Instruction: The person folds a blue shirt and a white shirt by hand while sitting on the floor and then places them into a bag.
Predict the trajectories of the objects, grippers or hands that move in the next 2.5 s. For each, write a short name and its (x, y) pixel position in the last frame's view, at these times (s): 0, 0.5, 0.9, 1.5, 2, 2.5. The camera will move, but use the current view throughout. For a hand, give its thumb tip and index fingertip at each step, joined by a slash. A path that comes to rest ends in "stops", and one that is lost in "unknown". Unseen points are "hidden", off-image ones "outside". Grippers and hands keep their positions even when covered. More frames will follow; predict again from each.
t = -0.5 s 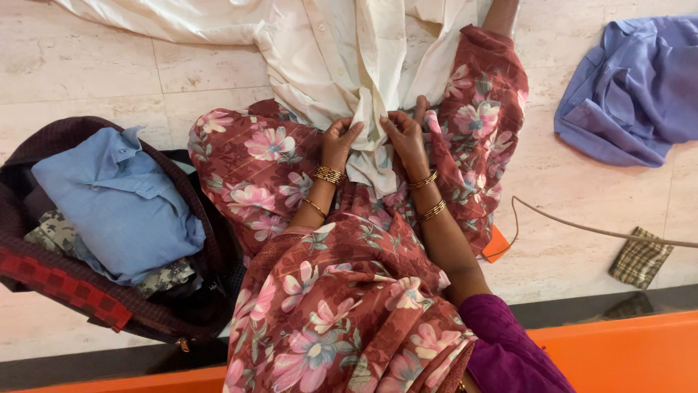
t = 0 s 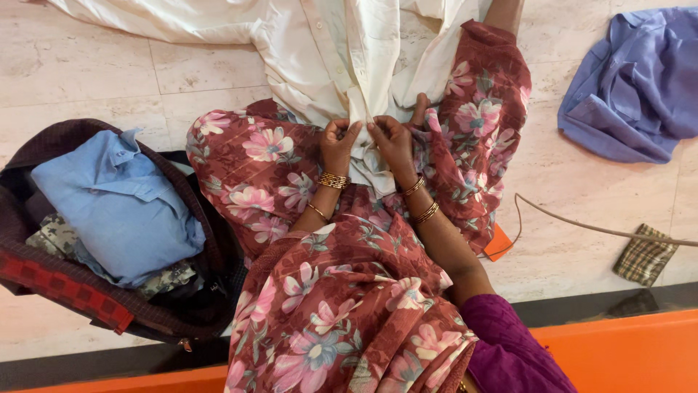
right hand: (370, 126)/(370, 124) (371, 129)/(373, 126) (377, 129)/(371, 128) (366, 137)/(369, 132) stops

